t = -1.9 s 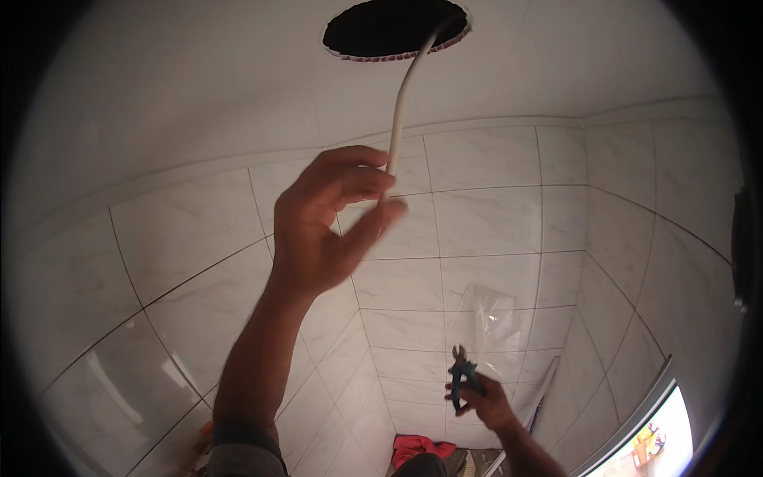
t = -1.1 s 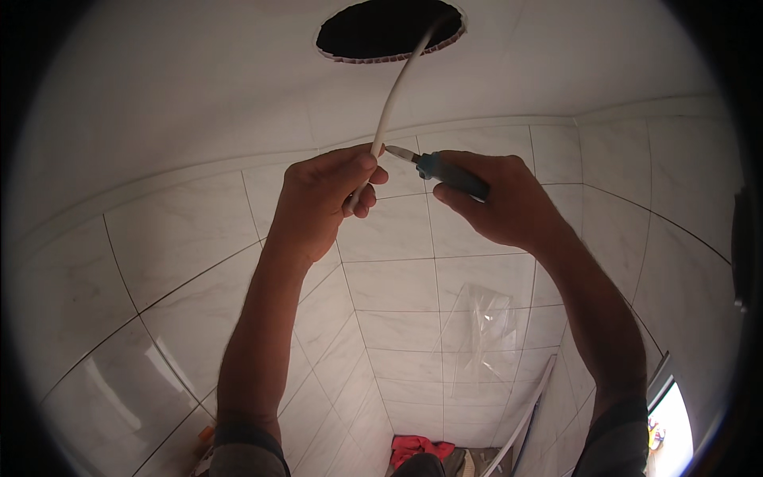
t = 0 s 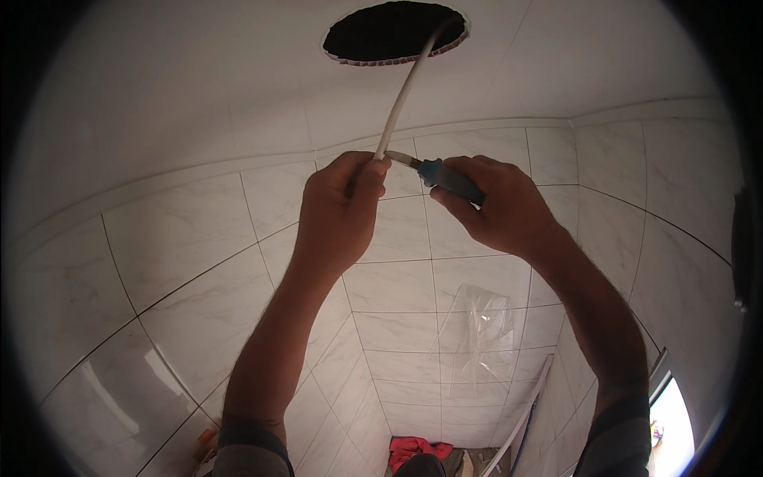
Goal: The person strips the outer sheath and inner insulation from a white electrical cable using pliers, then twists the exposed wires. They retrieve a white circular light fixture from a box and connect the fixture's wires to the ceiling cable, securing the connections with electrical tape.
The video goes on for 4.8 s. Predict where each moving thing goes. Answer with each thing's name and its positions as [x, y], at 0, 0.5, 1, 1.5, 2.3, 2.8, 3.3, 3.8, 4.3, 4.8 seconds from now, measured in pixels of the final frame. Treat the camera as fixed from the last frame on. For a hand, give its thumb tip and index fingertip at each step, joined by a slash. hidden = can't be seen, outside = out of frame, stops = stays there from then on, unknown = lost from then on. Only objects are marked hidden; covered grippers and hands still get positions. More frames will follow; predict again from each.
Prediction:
white electrical cable: [393, 117] [391, 120] [394, 121] [398, 126] [441, 138] [451, 138] [456, 138] [439, 137] [427, 142] [425, 141]
blue-handled cutting pliers: [438, 174] [440, 182] [437, 180] [441, 197] [494, 203] [501, 211] [509, 213] [500, 207] [486, 218] [480, 213]
left hand: [378, 165]/[388, 167] [374, 161]/[398, 179] [375, 166]/[400, 182] [369, 180]/[396, 201] [444, 203]/[455, 198] [451, 204]/[452, 194] [450, 206]/[450, 198] [441, 202]/[452, 195] [426, 201]/[429, 208] [420, 201]/[431, 207]
right hand: [444, 195]/[446, 174] [447, 206]/[441, 184] [446, 202]/[439, 175] [440, 220]/[442, 206] [503, 226]/[498, 190] [512, 234]/[511, 186] [500, 234]/[510, 208] [498, 232]/[493, 191] [481, 241]/[485, 217] [478, 235]/[474, 202]

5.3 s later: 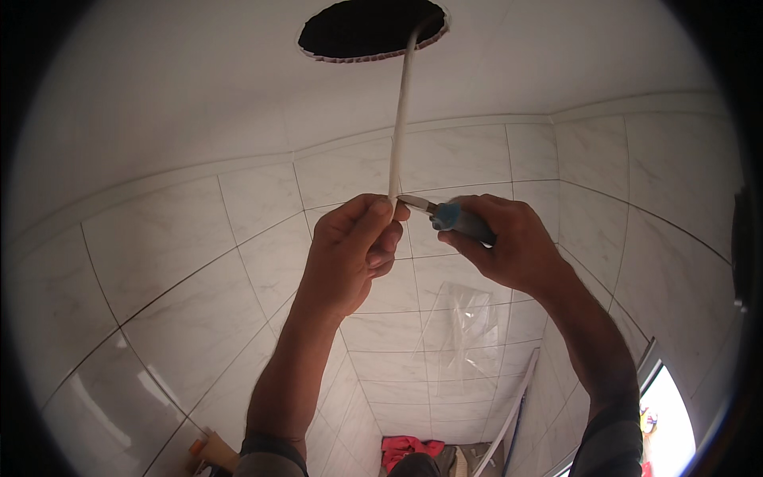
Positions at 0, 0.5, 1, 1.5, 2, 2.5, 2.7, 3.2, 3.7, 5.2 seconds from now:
white electrical cable: [398, 141] [382, 142] [377, 146] [351, 172] [354, 223] [357, 269] [382, 187] [391, 182] [434, 185] [382, 166]
blue-handled cutting pliers: [449, 217] [426, 223] [413, 225] [361, 262] [388, 474] outside outside outside outside hidden
left hand: [383, 201]/[405, 213] [359, 202]/[386, 221] [356, 207]/[381, 229] [330, 223]/[351, 245] unknown
right hand: [446, 237]/[449, 208] [442, 247]/[431, 213] [442, 243]/[424, 203] [405, 269]/[422, 263] outside/[393, 476] outside [404, 420]/[407, 414] [369, 88]/[357, 99] [382, 69]/[376, 95] [510, 411]/[505, 404]

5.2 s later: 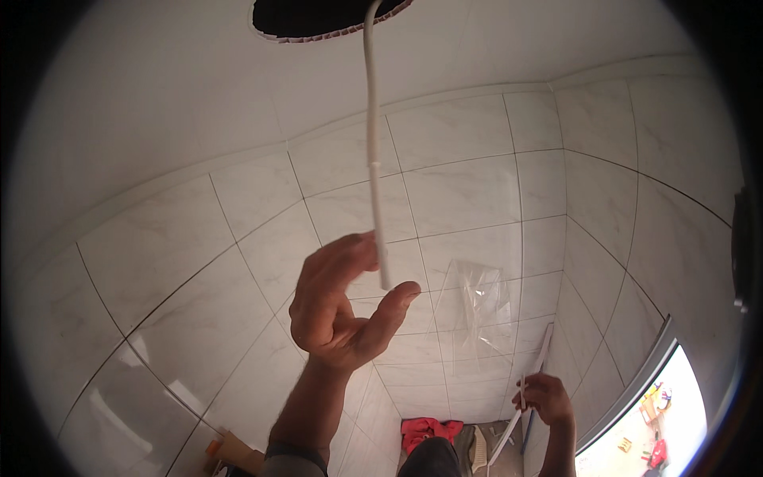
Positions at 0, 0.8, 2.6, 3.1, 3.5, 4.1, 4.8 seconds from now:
white electrical cable: [373, 143] [396, 129] [397, 109] [386, 110] [386, 116] [375, 119] [401, 124]
left hand: [403, 282]/[371, 250] [425, 266]/[417, 252] [364, 263]/[386, 241] [373, 257]/[386, 245] [394, 255]/[397, 247] [409, 268]/[389, 251] [377, 265]/[362, 271]
right hand: [527, 393]/[522, 386] [476, 277]/[485, 259] [403, 251]/[417, 256] [403, 254]/[410, 242] [413, 246]/[421, 235] [412, 258]/[408, 248] [481, 163]/[466, 164]

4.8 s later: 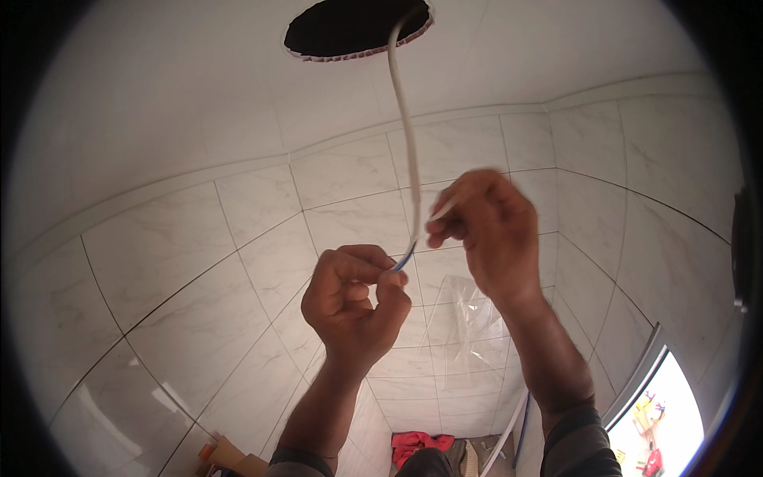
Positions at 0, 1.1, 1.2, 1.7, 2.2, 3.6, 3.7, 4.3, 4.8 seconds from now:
white electrical cable: [410, 143] [386, 144] [388, 144] [393, 144] [384, 147] [410, 153] [416, 153] [420, 144] [427, 148]
left hand: [384, 270]/[370, 274] [382, 278]/[377, 262] [384, 277]/[377, 261] [375, 266]/[381, 259] [347, 239]/[354, 238] [438, 288]/[435, 293] [438, 290]/[434, 294] [442, 248]/[453, 236] [448, 251]/[466, 252]
right hand: [479, 180]/[467, 181] [399, 273]/[388, 253] [402, 271]/[387, 257] [397, 287]/[394, 266] [410, 300]/[413, 292] [504, 222]/[497, 215] [513, 202]/[502, 198] [494, 256]/[498, 243] [493, 279]/[496, 272]

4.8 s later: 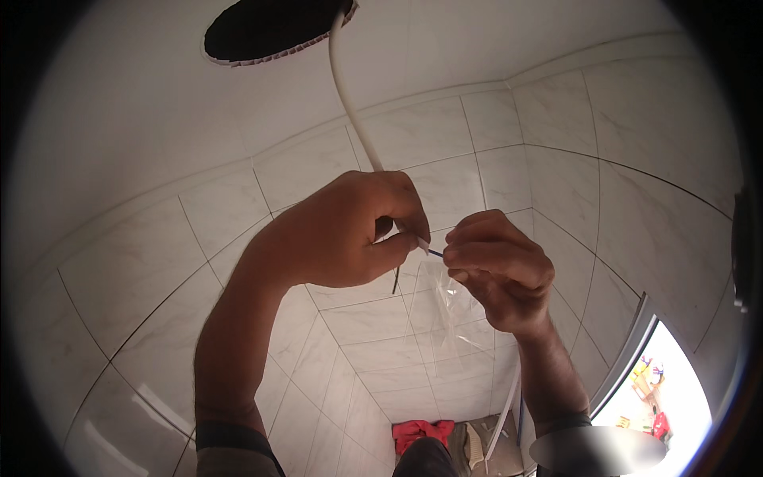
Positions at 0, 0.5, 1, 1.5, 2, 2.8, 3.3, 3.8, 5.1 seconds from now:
white electrical cable: [364, 138] [355, 140] [361, 141] [365, 140] [373, 145] [381, 146] [372, 154] [362, 159] [343, 165]
left hand: [399, 243]/[418, 242] [405, 207]/[428, 197] [414, 207]/[424, 197] [372, 191]/[383, 174] [389, 225]/[408, 216] [394, 214]/[400, 213] [415, 275]/[419, 252] [403, 246]/[412, 236] [386, 230]/[387, 221]
right hand: [449, 268]/[448, 260] [492, 241]/[489, 226] [447, 245]/[482, 248] [454, 242]/[480, 245] [455, 249]/[473, 251] [447, 262]/[466, 272] [454, 272]/[471, 271] [429, 297]/[432, 276] [439, 322]/[436, 316]

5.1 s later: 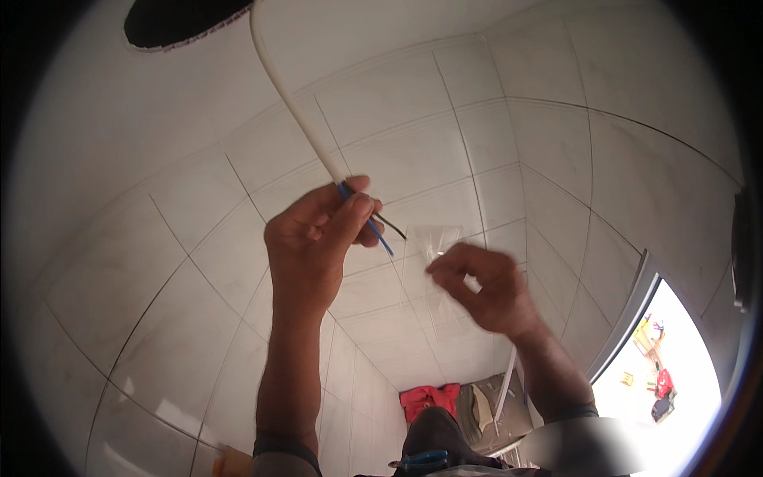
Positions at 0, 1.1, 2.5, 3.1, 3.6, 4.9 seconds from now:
white electrical cable: [304, 126] [287, 104] [298, 93] [299, 86] [295, 90] [286, 98]
blue-handled cutting pliers: [422, 459] [424, 397] [464, 187] [483, 150] [473, 161] [497, 165]
left hand: [360, 193]/[362, 183] [367, 212]/[375, 194] [415, 166]/[408, 160] [404, 159]/[401, 157] [416, 168]/[395, 153] [431, 170]/[365, 177]
right hand: [433, 291]/[429, 284] [420, 412]/[416, 407] [421, 216]/[439, 148] [418, 173]/[434, 106] [423, 190]/[428, 132] [439, 186]/[452, 144]

